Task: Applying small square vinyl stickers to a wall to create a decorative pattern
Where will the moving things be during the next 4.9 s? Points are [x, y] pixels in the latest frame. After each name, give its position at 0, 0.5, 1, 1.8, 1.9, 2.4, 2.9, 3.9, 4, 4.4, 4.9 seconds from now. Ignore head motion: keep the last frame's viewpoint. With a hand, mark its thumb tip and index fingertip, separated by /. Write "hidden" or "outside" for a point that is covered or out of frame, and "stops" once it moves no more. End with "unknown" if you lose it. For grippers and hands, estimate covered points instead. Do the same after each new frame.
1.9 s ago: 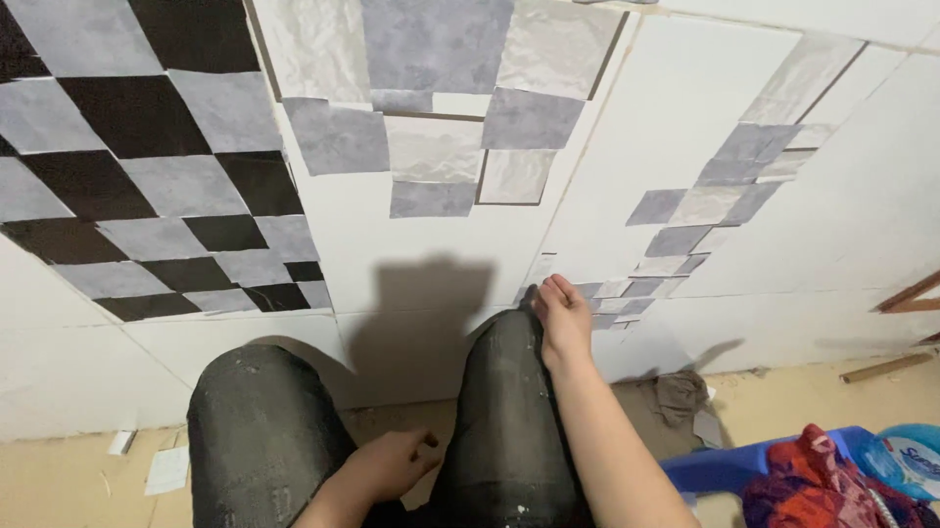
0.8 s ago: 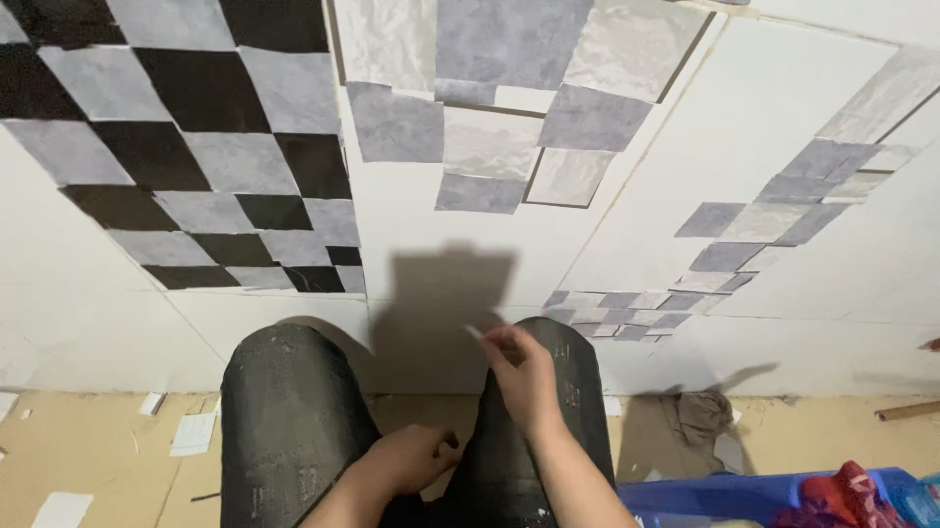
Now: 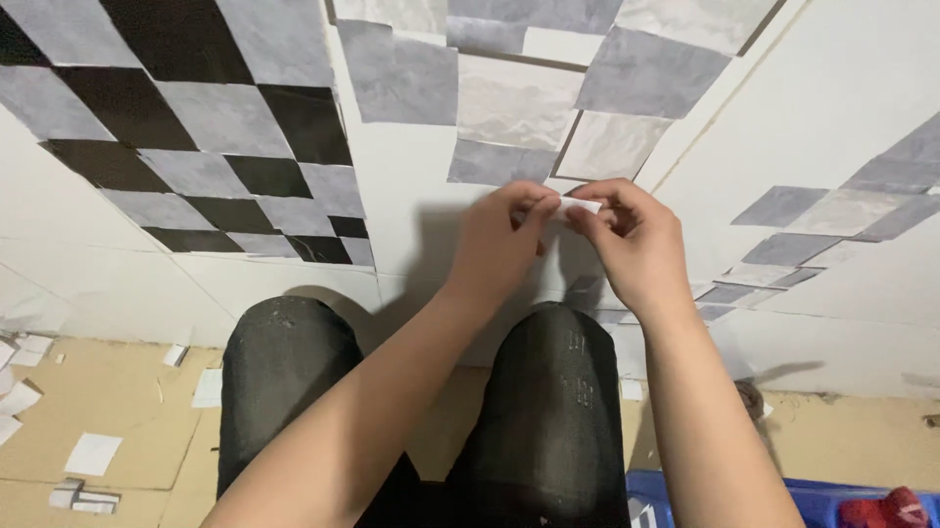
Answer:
left hand: [557, 197]/[558, 203] [557, 193]/[552, 194] [556, 180]/[542, 197] [557, 180]/[546, 195] [560, 182]/[547, 199] [556, 182]/[540, 200] [548, 187]/[513, 208] [437, 141]/[364, 32] [431, 137]/[363, 28] [458, 140]/[375, 41] [446, 339]/[428, 248]
right hand: [572, 214]/[577, 197] [599, 197]/[603, 187] [591, 195]/[603, 186] [590, 189]/[602, 186] [591, 190]/[601, 185] [590, 189]/[605, 185] [599, 201]/[641, 228] [507, 355]/[521, 396] [527, 342]/[524, 393] [530, 345]/[516, 377] [508, 361]/[513, 381]

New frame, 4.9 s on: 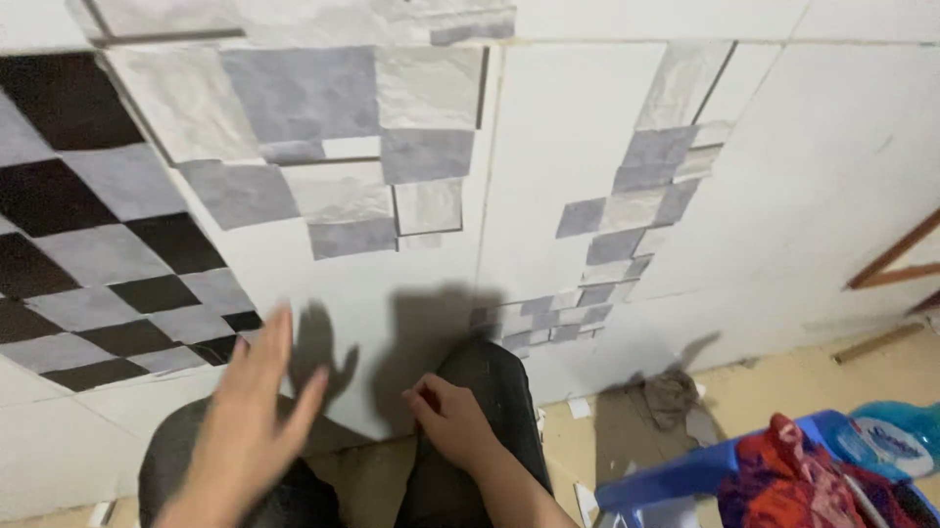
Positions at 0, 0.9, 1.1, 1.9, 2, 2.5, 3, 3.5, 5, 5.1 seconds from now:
small grey sticker: [483, 315] [483, 315] [483, 315] [483, 315] [483, 315] [483, 315] [485, 313] [476, 322] [335, 151] [336, 149]
left hand: [323, 383]/[288, 311] [337, 491]/[340, 455] [338, 492]/[340, 467] [341, 493]/[338, 480] [341, 494]/[333, 484] [342, 495]/[327, 500] [337, 492]/[322, 507] [337, 493]/[321, 505] [302, 150]/[313, 156] [303, 148]/[312, 152]
right hand: [406, 395]/[415, 412] [402, 413]/[407, 415] [395, 434]/[398, 433] [472, 330]/[469, 326] [473, 329]/[471, 325] [472, 326]/[474, 327] [480, 325]/[479, 324] [477, 336]/[467, 331] [359, 152]/[358, 157] [362, 153]/[359, 155]

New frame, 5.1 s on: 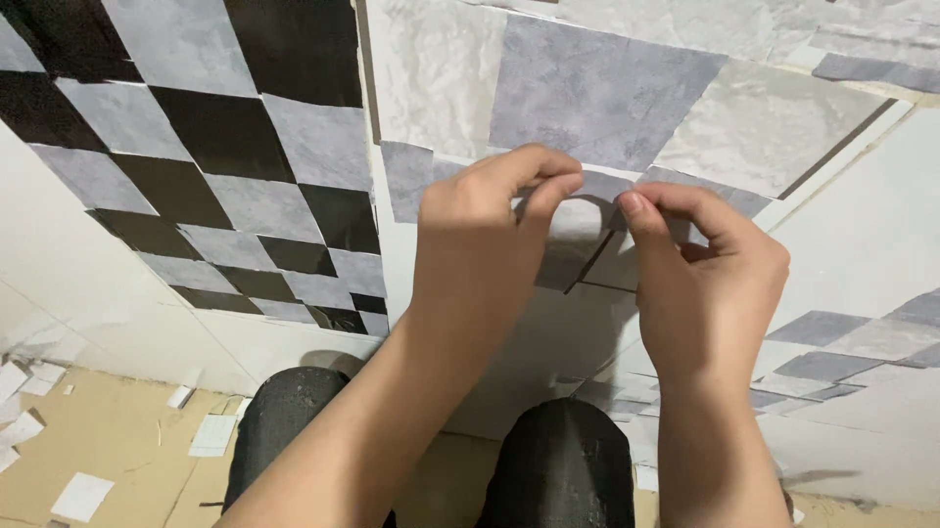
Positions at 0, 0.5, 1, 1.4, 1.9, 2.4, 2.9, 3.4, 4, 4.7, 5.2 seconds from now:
small grey sticker: [602, 188] [606, 178] [601, 210] [599, 201] [613, 209] [605, 195] [603, 192] [603, 184] stops
left hand: [570, 180]/[575, 187] [577, 173]/[542, 157] [594, 228]/[590, 202] [581, 195]/[589, 193] [603, 208]/[597, 214] [577, 185]/[579, 195] [567, 188]/[570, 196] [571, 178]/[565, 185] [566, 169]/[551, 187] [577, 182]/[512, 203] [571, 174]/[506, 211]
right hand: [631, 201]/[626, 202] [637, 191]/[663, 200] [644, 203]/[620, 204] [636, 207]/[643, 191] [644, 214]/[629, 210] [639, 195]/[692, 181] [640, 196]/[723, 185] [633, 192]/[656, 158] [640, 188]/[691, 201] [636, 186]/[700, 210] [628, 179]/[704, 238]

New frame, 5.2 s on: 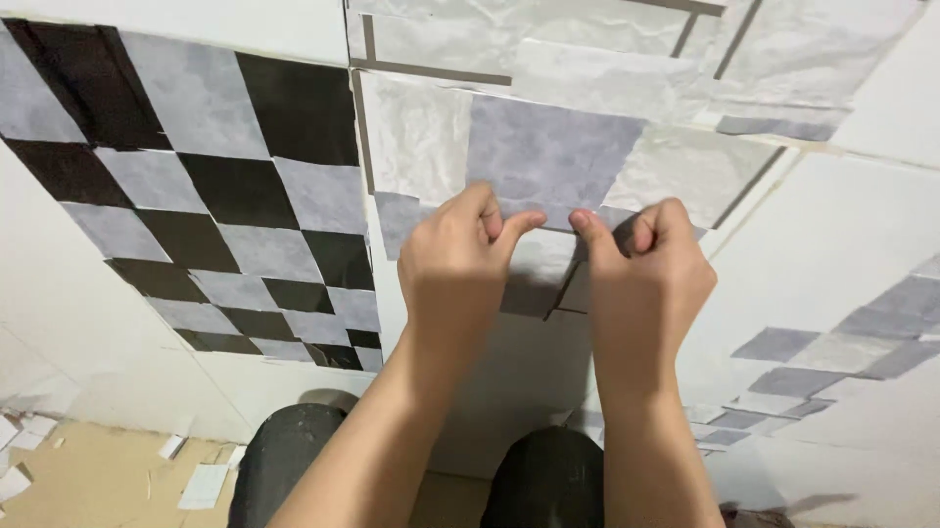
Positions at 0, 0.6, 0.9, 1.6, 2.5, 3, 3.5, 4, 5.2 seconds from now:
left hand: [536, 213]/[483, 245] [486, 404]/[457, 429] unknown
right hand: [583, 215]/[645, 261] [536, 421]/[553, 439] unknown

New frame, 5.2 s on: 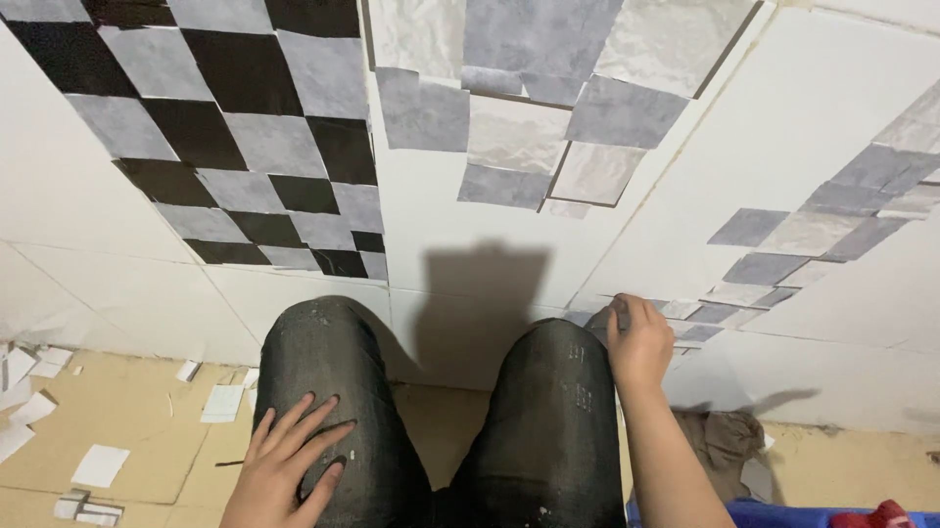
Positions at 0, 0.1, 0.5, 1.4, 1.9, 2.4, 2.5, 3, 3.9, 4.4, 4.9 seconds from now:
pale marble square sticker: [599, 304] [599, 304] [599, 304] [609, 300] [603, 301] [601, 300] [604, 294] [524, 301] [445, 183] stops
left hand: [338, 463]/[355, 427] [338, 462]/[355, 426] [338, 464]/[353, 430] [338, 465]/[354, 430] [337, 463]/[354, 428] [337, 463]/[353, 427] [337, 464]/[354, 428] [431, 390]/[432, 337] [409, 169]/[415, 175] [412, 162]/[413, 173] [399, 162]/[412, 161]
right hand: [614, 315]/[618, 302] [612, 317]/[617, 302] [614, 320]/[611, 307] [620, 308]/[619, 305] [624, 315]/[620, 316] [618, 303]/[624, 306] [630, 296]/[634, 298] [561, 310]/[556, 305] [464, 181]/[471, 172] [463, 164]/[471, 159] [451, 186]/[459, 169]

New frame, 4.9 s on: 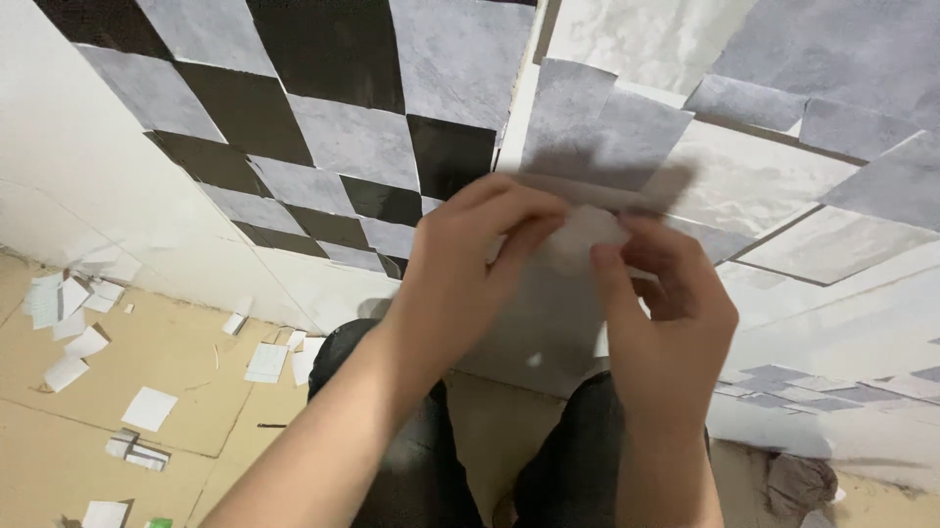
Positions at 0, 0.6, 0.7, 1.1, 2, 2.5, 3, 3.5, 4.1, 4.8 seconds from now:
pale marble square sticker: [583, 239] [599, 235] [602, 233] [583, 230] [587, 217] [586, 217] [583, 219] [574, 217] [585, 213] [585, 213]
left hand: [545, 221]/[566, 222] [567, 210]/[631, 155] [577, 204]/[610, 145] [548, 215]/[550, 177] [559, 189]/[546, 183] [560, 187]/[537, 188] [561, 188]/[530, 190] [546, 226]/[490, 244] [528, 241]/[485, 268] [496, 433]/[487, 460]
right hand: [604, 249]/[621, 225] [602, 257]/[591, 271] [604, 258]/[589, 273] [600, 252]/[589, 262] [608, 237]/[590, 252] [604, 228]/[587, 251] [602, 230]/[584, 273] [600, 250]/[572, 303] [579, 276]/[562, 329] outside

